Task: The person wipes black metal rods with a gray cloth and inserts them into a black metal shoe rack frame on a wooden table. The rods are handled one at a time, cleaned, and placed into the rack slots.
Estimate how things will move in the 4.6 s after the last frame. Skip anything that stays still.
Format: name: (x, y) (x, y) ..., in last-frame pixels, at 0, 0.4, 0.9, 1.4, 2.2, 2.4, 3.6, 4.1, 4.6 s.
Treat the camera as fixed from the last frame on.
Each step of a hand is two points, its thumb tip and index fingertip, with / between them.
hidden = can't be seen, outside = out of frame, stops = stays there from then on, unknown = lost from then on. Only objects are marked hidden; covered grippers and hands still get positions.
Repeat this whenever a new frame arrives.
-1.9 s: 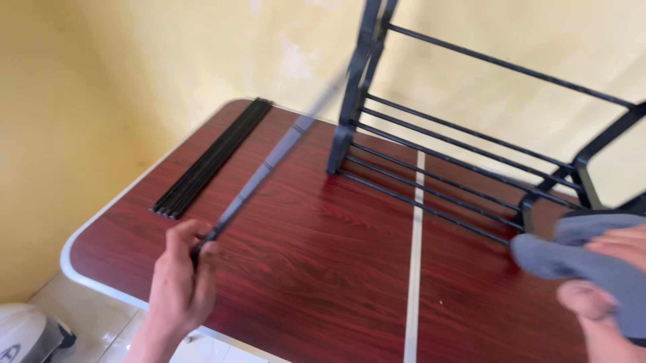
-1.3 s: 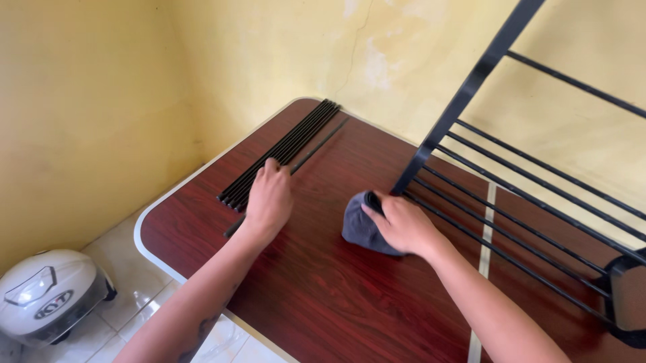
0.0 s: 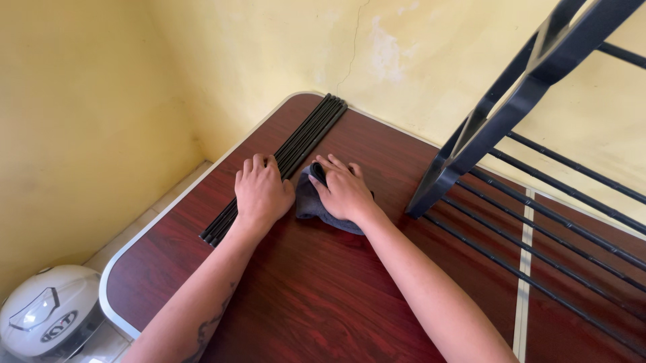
gray cloth: (321, 202) (324, 208) outside outside outside outside outside (598, 113) (614, 98)
black metal rod: (624, 55) (624, 55) (624, 55) outside outside outside outside outside outside
left hand: (283, 182)/(267, 160) (304, 173)/(285, 141) outside outside outside outside (605, 106)/(622, 50) (556, 90)/(564, 84) (554, 88)/(569, 81)
right hand: (312, 177)/(318, 164) (319, 187)/(320, 168) outside unknown

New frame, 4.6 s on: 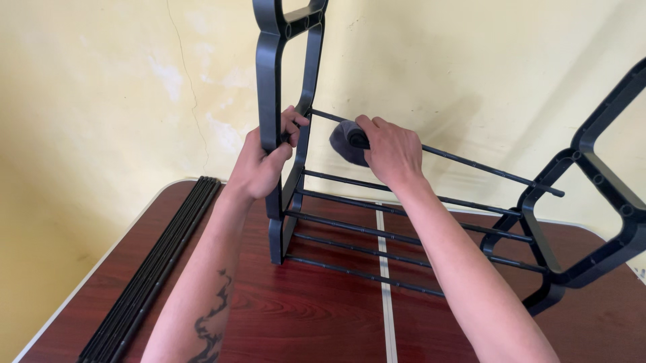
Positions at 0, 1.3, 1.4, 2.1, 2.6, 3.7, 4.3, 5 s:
gray cloth: (350, 142) (348, 335) (346, 353) outside outside outside (486, 352) outside
black metal rod: (430, 150) (440, 300) (428, 309) outside outside (438, 362) outside outside
left hand: (285, 151)/(292, 145) (335, 336)/(348, 283) (336, 349)/(344, 289) outside outside (416, 359)/(385, 358) outside outside
right hand: (370, 150)/(362, 125) (348, 307)/(345, 304) (351, 321)/(346, 320) outside outside/(483, 351) (618, 351)/(611, 344) (435, 359)/(442, 342) outside/(433, 349)

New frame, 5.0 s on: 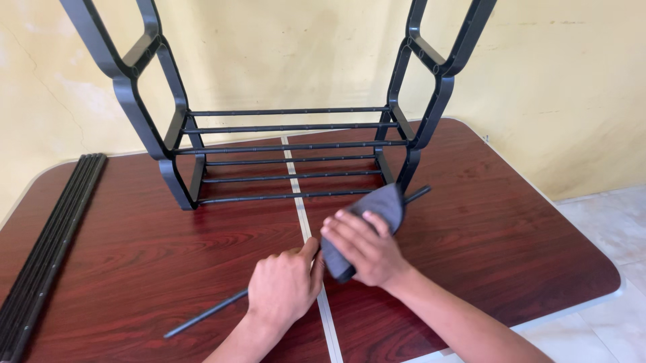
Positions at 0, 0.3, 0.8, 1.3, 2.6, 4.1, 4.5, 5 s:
gray cloth: (365, 228) (393, 206) (446, 185) (385, 211) (392, 203) (418, 193) (379, 224) (412, 209)
black metal rod: (301, 260) (302, 256) (322, 253) (306, 257) (305, 260) (314, 257) (307, 263) (320, 264)
left hand: (324, 250)/(311, 252) (325, 248)/(307, 258) (333, 248)/(316, 262) (327, 245)/(313, 255) (327, 245)/(314, 257) (329, 252)/(311, 262) (330, 255)/(313, 263) (337, 257)/(320, 266)
right hand: (335, 249)/(327, 228) (357, 223)/(362, 203) (445, 175)/(444, 173) (373, 210)/(383, 196) (353, 227)/(358, 201) (392, 198)/(391, 189) (345, 232)/(350, 224) (379, 215)/(383, 206)

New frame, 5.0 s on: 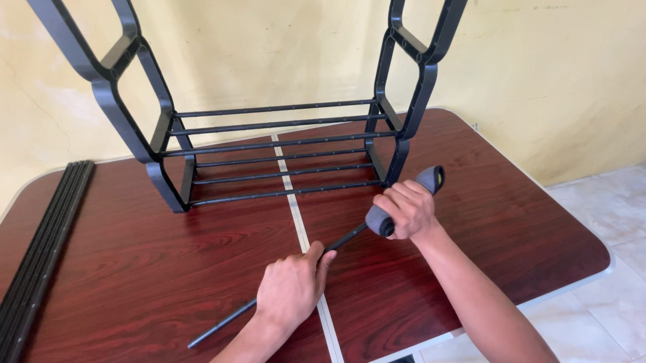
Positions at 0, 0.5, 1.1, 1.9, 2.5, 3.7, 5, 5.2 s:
gray cloth: (406, 202) (424, 180) (393, 180) (367, 187) (359, 198) (400, 181) (406, 187) (407, 191)
black metal rod: (315, 260) (314, 255) (301, 252) (290, 253) (289, 259) (308, 251) (338, 240) (339, 241)
left hand: (332, 253)/(315, 262) (328, 249)/(313, 261) (323, 242)/(308, 253) (315, 238)/(303, 253) (314, 240)/(300, 252) (329, 237)/(320, 240) (337, 234)/(345, 258) (338, 237)/(341, 259)
right hand: (373, 209)/(377, 200) (411, 176)/(432, 154) (370, 197)/(378, 169) (357, 204)/(369, 174) (350, 208)/(359, 181) (401, 175)/(409, 155) (431, 164)/(403, 182) (434, 168)/(411, 167)

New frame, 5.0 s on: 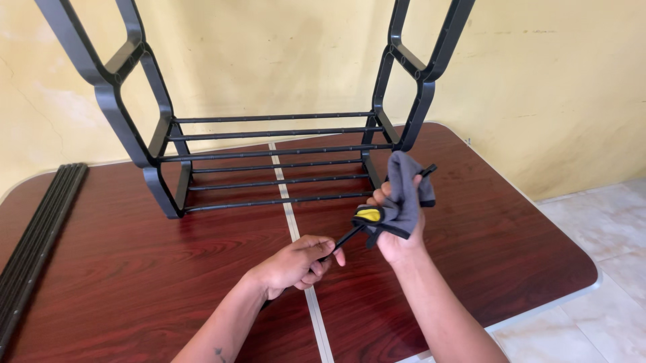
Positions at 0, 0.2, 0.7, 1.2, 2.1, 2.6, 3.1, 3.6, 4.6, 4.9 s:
gray cloth: (398, 198) (399, 201) (467, 192) (394, 191) (428, 201) (463, 195) (411, 203) (468, 199) (450, 199) (476, 197)
black metal rod: (331, 250) (332, 251) (330, 240) (311, 220) (341, 243) (360, 228) (368, 226) (364, 238) (332, 244) (332, 234)
left hand: (330, 244)/(338, 268) (331, 247)/(333, 269) (326, 244)/(320, 239) (300, 241)/(317, 203) (325, 256)/(355, 226) (328, 241)/(333, 226) (338, 244)/(331, 242) (339, 251)/(326, 254) (335, 249)/(329, 234) (325, 240)/(322, 226)
right hand: (422, 176)/(395, 193) (425, 180)/(403, 179) (501, 190)/(486, 177) (411, 188)/(391, 176) (458, 191)/(434, 182) (502, 185)/(480, 166) (438, 187)/(410, 187) (508, 189)/(482, 170) (488, 187)/(465, 173) (517, 198)/(494, 182)

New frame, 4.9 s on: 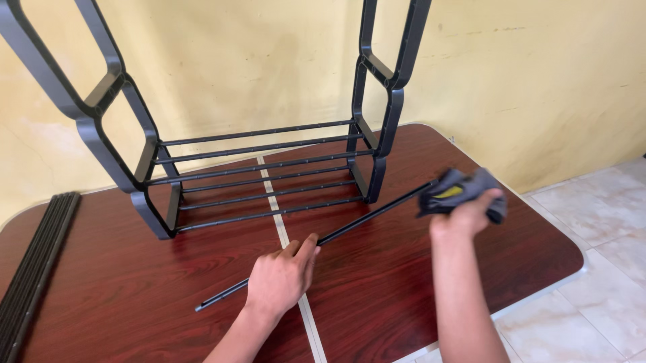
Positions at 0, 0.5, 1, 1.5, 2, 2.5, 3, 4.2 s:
gray cloth: (462, 194) (385, 200) (398, 200) (411, 202) (356, 221) (354, 223) (390, 206) (369, 217)
black metal rod: (321, 242) (311, 248) (315, 253) (316, 253) (311, 256) (313, 257) (312, 253) (321, 252)
right hand: (500, 193)/(479, 178) (427, 196)/(394, 175) (429, 206)/(405, 187) (445, 201)/(422, 179) (384, 207)/(357, 199) (380, 211)/(351, 204) (426, 199)/(400, 185) (396, 207)/(374, 198)

